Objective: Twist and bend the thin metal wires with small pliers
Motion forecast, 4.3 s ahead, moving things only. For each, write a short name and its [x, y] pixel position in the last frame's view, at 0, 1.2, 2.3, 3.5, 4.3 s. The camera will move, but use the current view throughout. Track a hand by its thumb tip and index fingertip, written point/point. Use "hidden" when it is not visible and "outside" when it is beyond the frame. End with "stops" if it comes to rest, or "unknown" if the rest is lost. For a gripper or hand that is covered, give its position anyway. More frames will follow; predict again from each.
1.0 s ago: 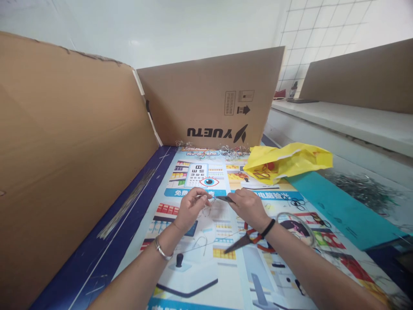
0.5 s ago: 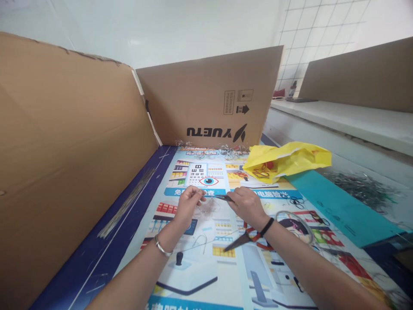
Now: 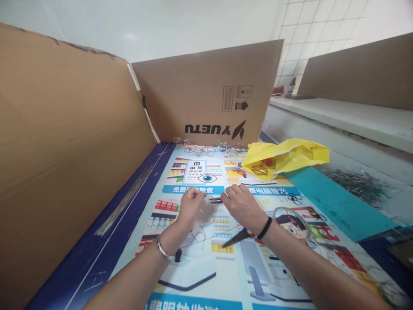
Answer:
small dark pliers: [217, 201] [217, 201] [227, 194] [225, 196] [229, 192]
left hand: [204, 194]/[200, 198] [201, 193]/[201, 194] [206, 195]/[207, 190] [207, 196]/[208, 195] [212, 195]/[211, 195]

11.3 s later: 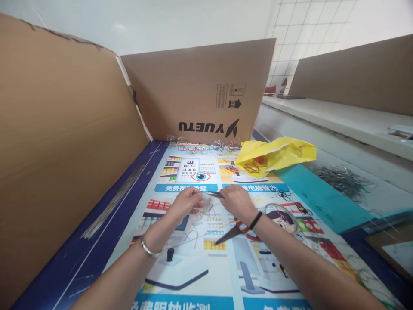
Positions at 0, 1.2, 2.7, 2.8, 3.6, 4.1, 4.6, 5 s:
small dark pliers: [217, 195] [219, 193] [217, 189] [218, 189] [216, 197] [207, 207] [212, 199] [211, 199]
thin wire bent into round loops: [206, 203] [203, 204] [203, 206] [204, 206] [203, 206] [198, 216] [201, 210] [203, 208]
left hand: [204, 194]/[201, 197] [183, 223]/[184, 225] [192, 211]/[194, 212] [192, 210]/[193, 212] [190, 208]/[194, 207] [191, 207]/[195, 207] [192, 208]/[196, 202] [200, 210]/[201, 214]
right hand: [222, 197]/[223, 198] [221, 195]/[224, 197] [216, 193]/[220, 191] [217, 193]/[220, 191] [219, 201]/[218, 201] [206, 211]/[212, 214] [209, 202]/[209, 204] [210, 202]/[208, 202]

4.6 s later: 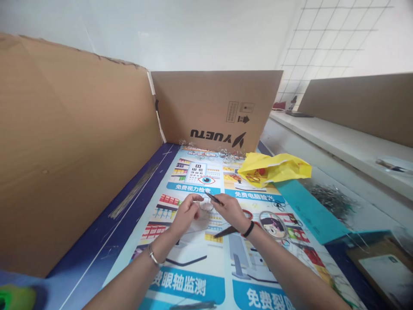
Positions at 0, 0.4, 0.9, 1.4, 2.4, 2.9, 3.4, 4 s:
thin bent wire with long tail: hidden hidden [202, 233] [193, 214] [198, 216] stops
left hand: [198, 204]/[202, 201] [205, 207]/[205, 211] [213, 225]/[209, 233] [200, 196]/[199, 194] [207, 191]/[208, 196] [207, 190]/[206, 197] [208, 190]/[206, 197] [206, 197]/[208, 197]
right hand: [213, 202]/[212, 204] [213, 202]/[211, 202] [220, 198]/[220, 198] stops

